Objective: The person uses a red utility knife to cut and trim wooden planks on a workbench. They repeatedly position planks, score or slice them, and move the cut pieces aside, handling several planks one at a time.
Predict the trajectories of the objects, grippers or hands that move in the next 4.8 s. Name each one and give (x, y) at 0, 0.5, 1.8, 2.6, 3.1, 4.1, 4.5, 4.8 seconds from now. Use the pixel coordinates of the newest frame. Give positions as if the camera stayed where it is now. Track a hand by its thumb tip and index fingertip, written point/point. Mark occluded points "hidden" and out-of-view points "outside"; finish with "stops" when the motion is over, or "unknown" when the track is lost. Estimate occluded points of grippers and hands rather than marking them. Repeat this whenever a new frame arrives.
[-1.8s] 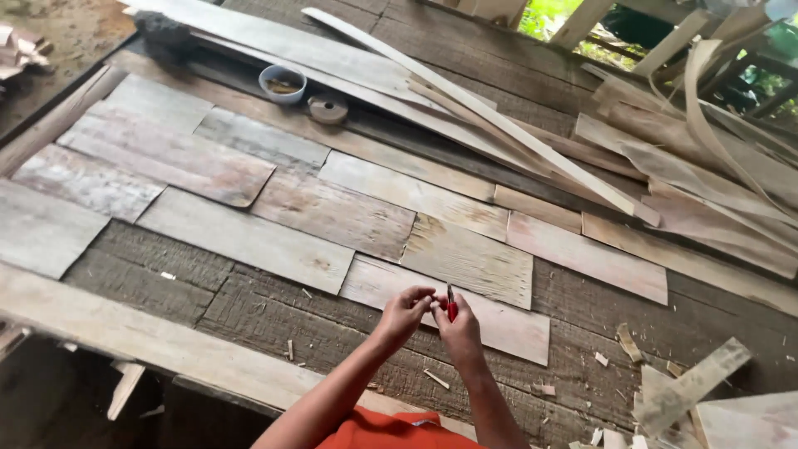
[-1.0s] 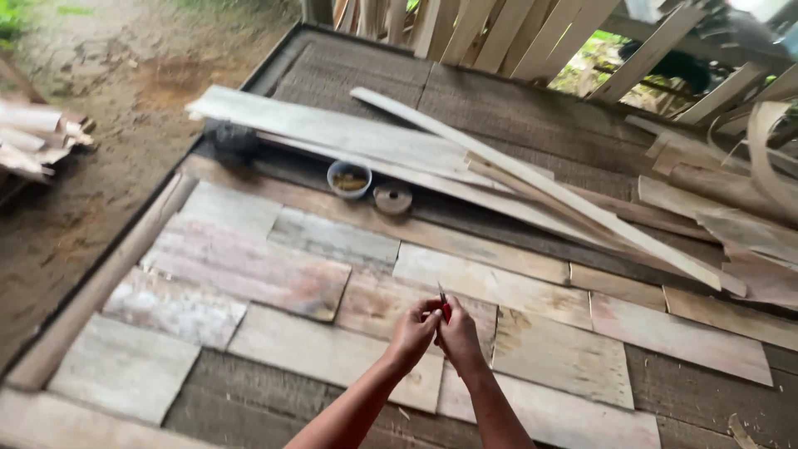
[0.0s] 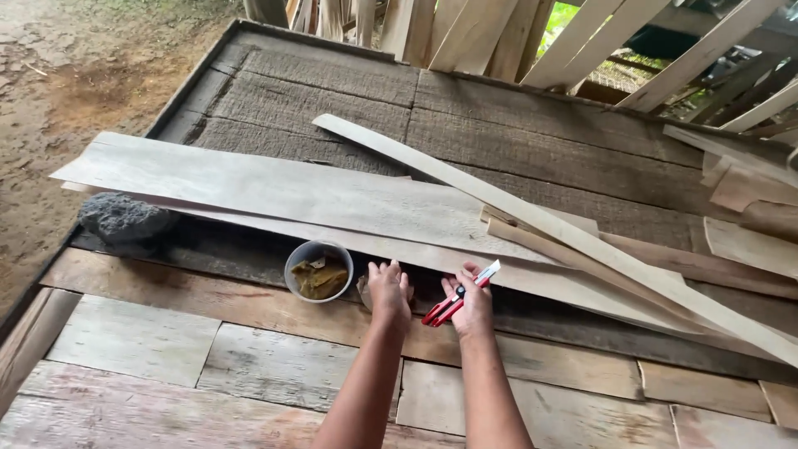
red utility knife: (459, 294) (466, 281) (489, 335) outside outside outside outside outside
pair of long wide veneer sheets: (343, 212) (343, 204) (219, 257) (143, 443) outside outside outside outside
left hand: (398, 264)/(369, 265) (375, 218)/(368, 230) (236, 273)/(252, 287) outside outside outside outside outside
right hand: (456, 271)/(466, 265) (465, 254)/(473, 248) (491, 294)/(492, 314) (455, 424)/(459, 447) outside outside unknown

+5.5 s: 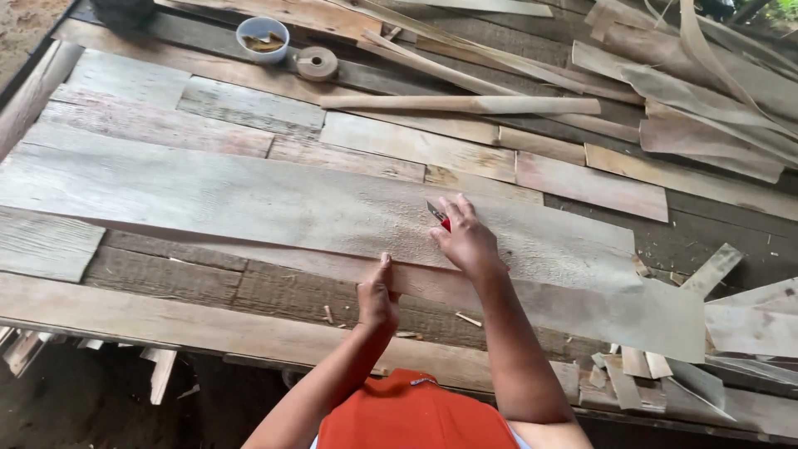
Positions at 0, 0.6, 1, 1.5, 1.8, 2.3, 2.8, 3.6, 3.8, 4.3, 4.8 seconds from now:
red utility knife: (445, 223) (456, 210) (439, 177) (442, 111) (439, 103) (451, 109) (442, 228) (445, 272) (445, 274) (461, 268) (499, 277)
pair of long wide veneer sheets: (337, 218) (395, 235) (389, 228) (389, 228) (389, 228) (389, 228) (389, 228) (377, 239) (373, 234) (378, 199) (401, 178)
curled tan veneer strip: (461, 104) (461, 104) (461, 104) (457, 113) (458, 116) (475, 70) stops
left hand: (391, 251)/(392, 259) (409, 259)/(413, 261) (422, 210)/(432, 228) (414, 114)/(420, 124) (428, 103)/(416, 114) (444, 109)/(445, 105) (423, 244)/(428, 245) (372, 251)/(364, 265) (372, 252)/(367, 261) (372, 228)/(379, 238) (376, 204)/(385, 210)
right hand: (433, 234)/(441, 201) (466, 223)/(458, 216) (440, 183)/(444, 182) (439, 113)/(437, 97) (444, 109)/(433, 95) (448, 111)/(450, 99) (435, 237)/(435, 216) (435, 274)/(431, 258) (438, 278)/(433, 259) (460, 266)/(460, 248) (492, 250)/(489, 260)

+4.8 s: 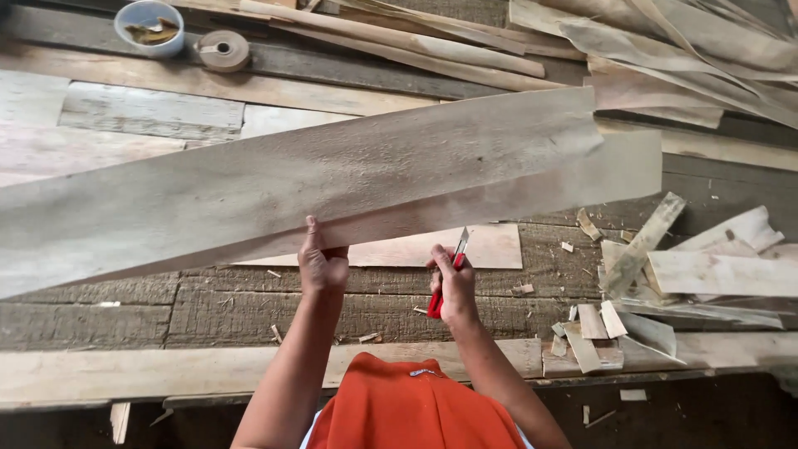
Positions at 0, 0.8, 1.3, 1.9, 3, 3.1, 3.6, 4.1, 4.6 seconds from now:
red utility knife: (449, 274) (532, 274) (639, 294) (644, 288) (426, 290) (419, 292) (409, 292) (415, 303) (463, 319)
pair of long wide veneer sheets: (324, 187) (443, 200) (591, 218) (528, 210) (284, 268) (275, 266) (273, 272) (268, 273) (322, 282)
left hand: (304, 216)/(317, 220) (426, 230)/(434, 236) (553, 239)/(552, 243) (512, 239)/(514, 239) (233, 287)/(243, 290) (231, 290)/(239, 292) (225, 292)/(231, 296) (210, 301)/(184, 323) (385, 260)/(360, 240)
right hand: (438, 247)/(437, 257) (522, 250)/(525, 265) (635, 272)/(625, 277) (662, 263)/(647, 279) (412, 296)/(412, 270) (407, 299)/(407, 273) (404, 298)/(396, 273) (410, 310)/(402, 290) (458, 323)/(455, 306)

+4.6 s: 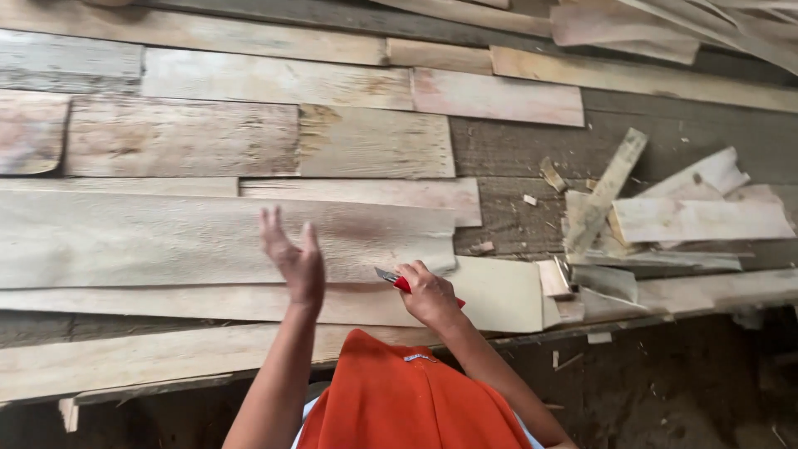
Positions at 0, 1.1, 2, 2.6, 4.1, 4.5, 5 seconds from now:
red utility knife: (405, 284) (610, 292) (686, 255) (724, 229) (704, 222) (710, 217) (682, 185)
pair of long wide veneer sheets: (237, 256) (352, 287) stops
narrow stained wooden slat: (606, 191) (686, 201) (721, 170) (765, 165) outside outside (736, 164)
pale rectangular veneer plank: (702, 221) (702, 221) (702, 221) (750, 217) (669, 189) (675, 176) (666, 136)
left hand: (309, 226)/(275, 205) (584, 237)/(564, 227) (620, 214)/(595, 203) (662, 222)/(642, 209) (601, 196)/(587, 197) (641, 186)/(630, 193) (644, 165)/(638, 169)
right hand: (400, 289)/(396, 272) (613, 298)/(614, 288) (688, 261)/(678, 260) (723, 236)/(718, 215) (702, 200)/(703, 208) (696, 204)/(704, 212) (677, 197)/(688, 169)

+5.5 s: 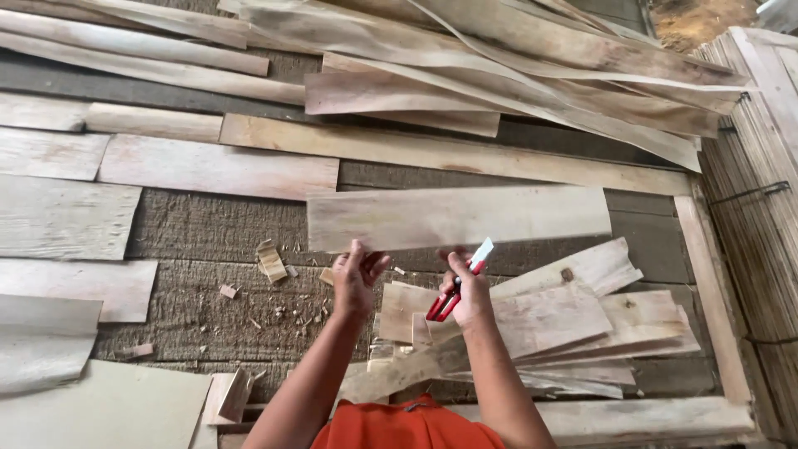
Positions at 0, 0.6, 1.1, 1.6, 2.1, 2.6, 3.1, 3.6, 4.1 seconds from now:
red utility knife: (459, 282) (450, 230) (442, 229) (450, 230) (457, 215) (468, 210) stops
pale rectangular veneer plank: (459, 217) (464, 187) (455, 189) stops
left hand: (356, 244)/(362, 251) (344, 200)/(323, 183) (357, 206)/(342, 182) stops
right hand: (449, 254)/(454, 251) (448, 209)/(452, 213) (440, 208)/(444, 213) (441, 208)/(441, 216) (446, 211)/(458, 200) (464, 211)/(463, 214) (475, 207)/(474, 206) (472, 209)/(473, 211) (472, 212)/(474, 211)

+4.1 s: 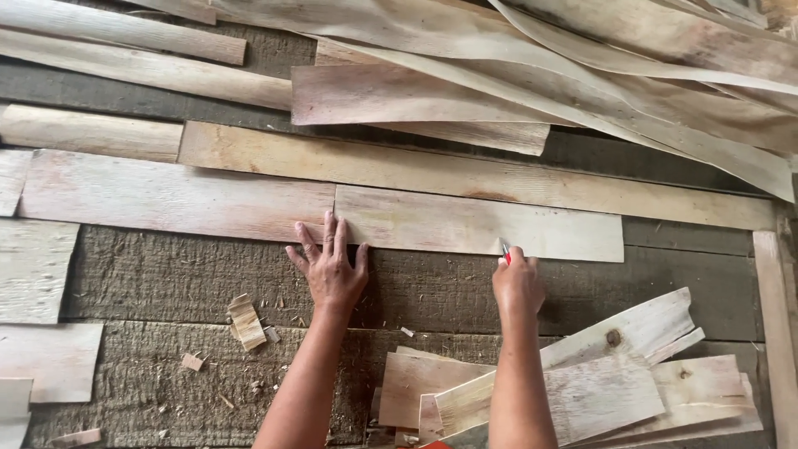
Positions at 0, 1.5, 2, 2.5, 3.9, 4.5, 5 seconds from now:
red utility knife: (506, 256) (503, 249) (501, 250) (495, 251) (473, 436) (512, 445) outside
narrow stained wooden slat: (468, 404) (468, 404) (468, 404) (468, 404) outside (379, 443) (455, 440)
short pinkish veneer piece: (598, 397) (598, 397) (598, 397) (598, 397) (598, 397) (598, 397) (582, 400)
left hand: (364, 247)/(342, 219) (366, 245)/(342, 217) (366, 246)/(340, 216) (367, 246)/(346, 217) outside/(423, 418) (401, 436)/(407, 428) (488, 429)/(474, 414)
right hand: (505, 265)/(507, 258) (484, 256)/(504, 241) (485, 253)/(502, 239) (483, 255)/(499, 240) outside/(463, 430) outside/(508, 414) outside

